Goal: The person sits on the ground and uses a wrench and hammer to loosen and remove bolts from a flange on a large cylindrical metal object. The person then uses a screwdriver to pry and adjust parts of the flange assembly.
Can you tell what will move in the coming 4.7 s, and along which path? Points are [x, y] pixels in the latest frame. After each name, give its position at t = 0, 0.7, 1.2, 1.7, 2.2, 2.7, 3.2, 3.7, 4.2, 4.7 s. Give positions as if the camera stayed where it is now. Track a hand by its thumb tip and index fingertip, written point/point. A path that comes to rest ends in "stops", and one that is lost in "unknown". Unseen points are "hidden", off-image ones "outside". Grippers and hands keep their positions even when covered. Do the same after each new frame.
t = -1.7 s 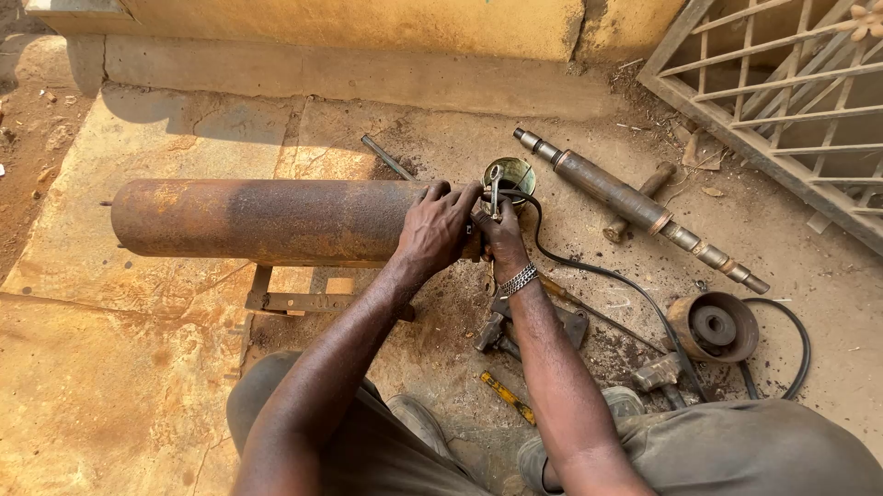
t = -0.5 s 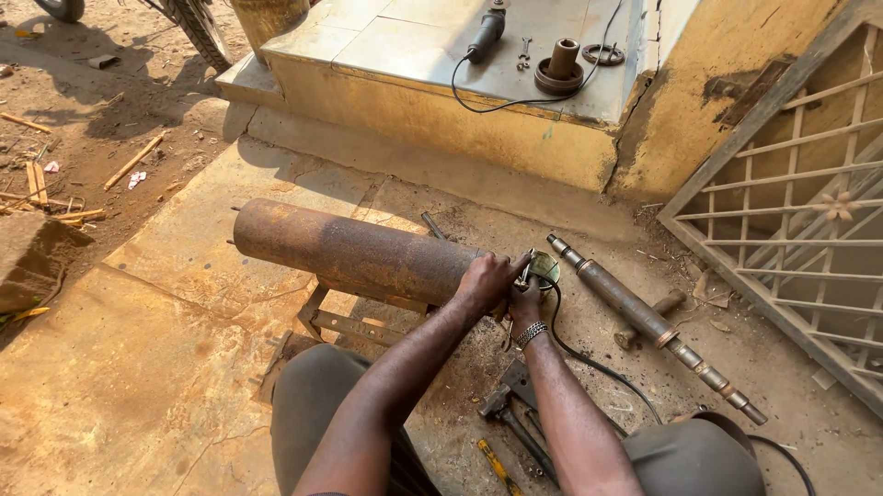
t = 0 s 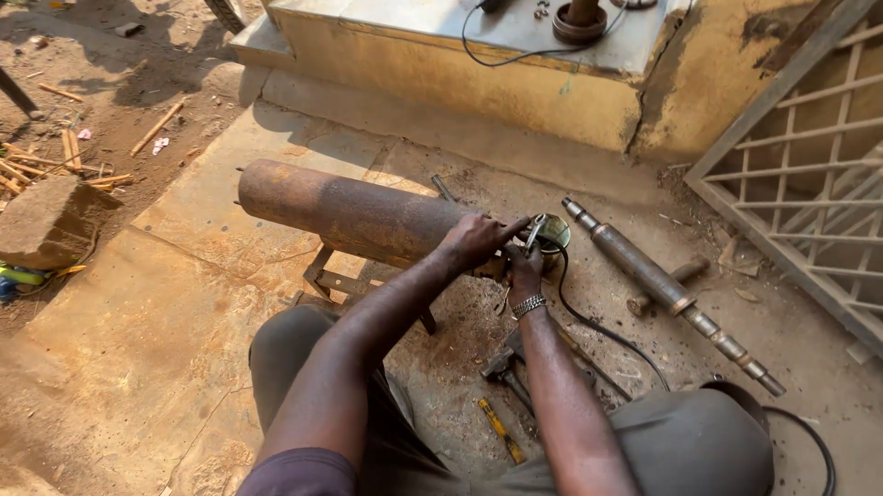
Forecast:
silver combination wrench: [533, 237] [535, 241] [535, 240] [647, 256] [525, 315] [579, 232] [529, 313] [575, 306] [597, 311] [550, 316]
left hand: [497, 238]/[534, 213] [502, 243]/[530, 199] [502, 246]/[530, 206] [470, 283]/[514, 251] [486, 294]/[522, 267] [492, 300]/[536, 261] [492, 297]/[523, 270] [516, 280]/[524, 260] [531, 264]/[547, 240] [490, 266]/[506, 228]
right hand: [504, 231]/[514, 221] [508, 240]/[520, 236] [507, 240]/[515, 236] [626, 244]/[601, 252] [507, 294]/[518, 287] [558, 230]/[557, 243] [512, 291]/[521, 284] [549, 283]/[552, 282] [571, 289]/[570, 288] [528, 292]/[534, 288]

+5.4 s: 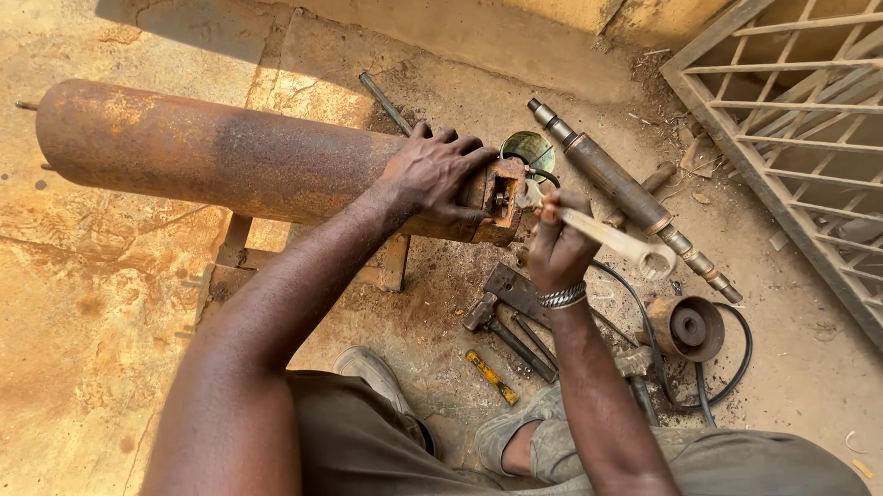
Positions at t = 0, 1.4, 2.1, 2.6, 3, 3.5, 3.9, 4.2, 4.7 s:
silver combination wrench: [596, 229] [527, 212] [564, 157] [529, 248] [573, 245] [568, 156] [547, 177] [590, 237] [567, 151]
left hand: [485, 228]/[496, 146] [477, 236]/[484, 148] [473, 236]/[487, 145] [477, 236]/[484, 149] [479, 235]/[486, 149] [468, 237]/[486, 142] [474, 239]/[486, 146] stops
right hand: [550, 197]/[543, 194] [506, 185]/[509, 184] [526, 170]/[524, 172] [500, 211]/[503, 209] [535, 209]/[530, 207] [525, 166]/[524, 180] [519, 174]/[519, 182] [548, 203]/[543, 198] [529, 169]/[526, 178]

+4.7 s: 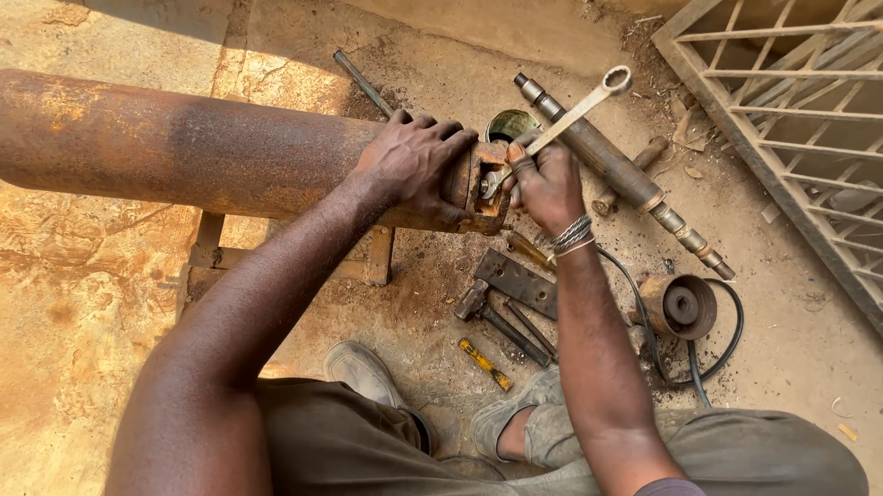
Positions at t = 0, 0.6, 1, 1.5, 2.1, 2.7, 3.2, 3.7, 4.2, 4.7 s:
silver combination wrench: [556, 130] [534, 227] [582, 201] [541, 120] [521, 194] [490, 252] [526, 237] [547, 105] [498, 257] [529, 98]
left hand: [467, 227]/[471, 129] [467, 229]/[471, 134] [471, 227]/[477, 133] [470, 225]/[474, 127] [460, 232]/[465, 134] [447, 227]/[460, 127] [463, 232]/[472, 132] [458, 228]/[464, 133] [459, 225]/[467, 128] [467, 228]/[472, 134]
right hand: [516, 150]/[514, 159] [502, 195]/[502, 191] [535, 182]/[530, 182] [511, 157]/[506, 147] [487, 184]/[486, 183] [468, 217]/[475, 212] [524, 191]/[507, 207] [539, 61]/[526, 102] [487, 262]/[487, 256] [526, 52]/[506, 91]

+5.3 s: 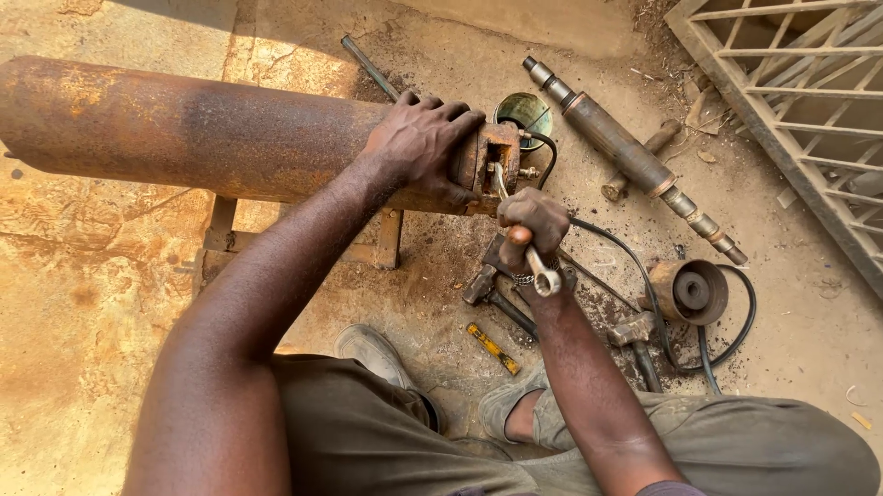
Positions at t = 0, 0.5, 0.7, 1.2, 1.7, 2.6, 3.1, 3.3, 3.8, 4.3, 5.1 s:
silver combination wrench: [524, 237] [549, 163] [542, 87] [541, 210] [543, 71] [539, 160] [581, 158] [537, 188] [561, 180] [533, 88] [535, 92]
right hand: [520, 228]/[508, 224] [538, 128]/[515, 146] [543, 20]/[523, 70] [541, 191]/[521, 195] [549, 21]/[523, 67] [539, 125]/[513, 152] [608, 119]/[568, 139] [533, 164]/[514, 176] [572, 144]/[543, 163] [528, 46]/[509, 86] [540, 52]/[519, 93]

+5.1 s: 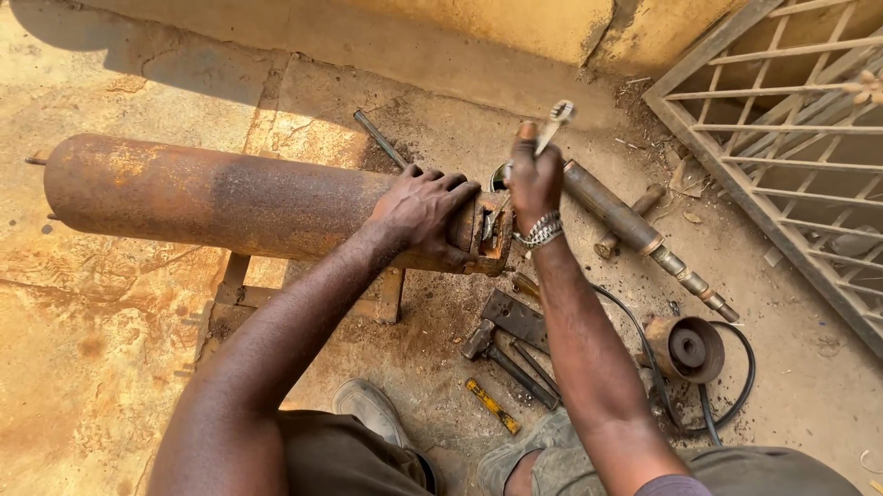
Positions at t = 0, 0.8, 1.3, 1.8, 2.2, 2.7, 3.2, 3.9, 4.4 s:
silver combination wrench: [528, 161] [563, 252] [518, 153] [534, 266] [519, 151] [544, 242] [590, 243] [581, 244] [541, 151]
left hand: [464, 269]/[475, 183] [471, 274]/[477, 185] [471, 267]/[476, 184] [472, 267]/[477, 180] [468, 265]/[483, 177] [474, 267]/[485, 182] [482, 268]/[490, 180] [481, 266]/[486, 180] [481, 260]/[487, 179]
right hand: [531, 128]/[514, 162] [569, 231]/[550, 236] [508, 127]/[500, 162] [532, 242]/[514, 256] [504, 116]/[507, 160] [532, 208]/[517, 234] [598, 218]/[565, 231] [581, 215]/[553, 224] [543, 118]/[525, 154]

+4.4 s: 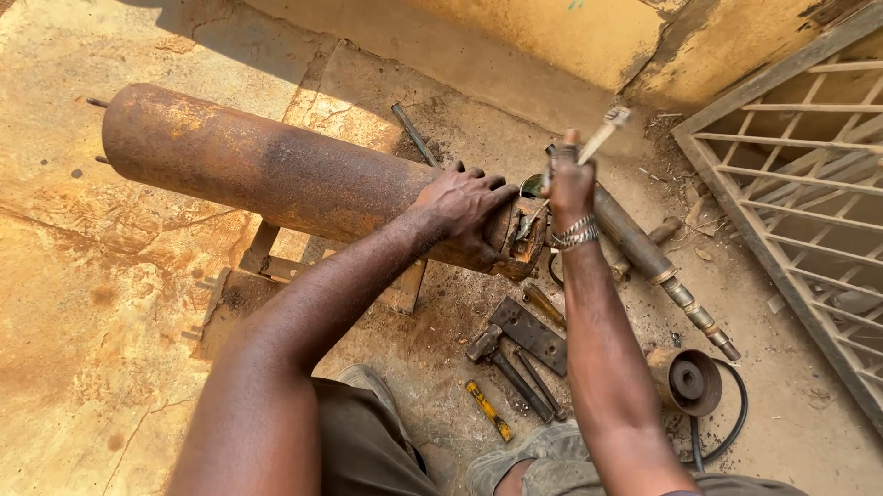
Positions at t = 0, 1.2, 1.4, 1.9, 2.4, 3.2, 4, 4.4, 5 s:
silver combination wrench: [571, 168] [569, 253] [557, 164] [554, 272] [587, 297] [595, 254] [568, 259] [554, 166] [531, 280]
left hand: [499, 265]/[515, 187] [501, 272]/[517, 194] [494, 272]/[511, 193] [500, 274]/[517, 191] [508, 286]/[522, 200] [504, 285]/[520, 199] [505, 283]/[517, 197] [496, 279]/[515, 196] [492, 247]/[504, 185]
right hand: [578, 137]/[555, 168] [571, 220]/[547, 234] [558, 133]/[541, 167] [559, 255]/[539, 254] [589, 274]/[561, 272] [653, 227]/[630, 234] [591, 247]/[566, 256] [573, 93]/[561, 128] [523, 255]/[508, 269]

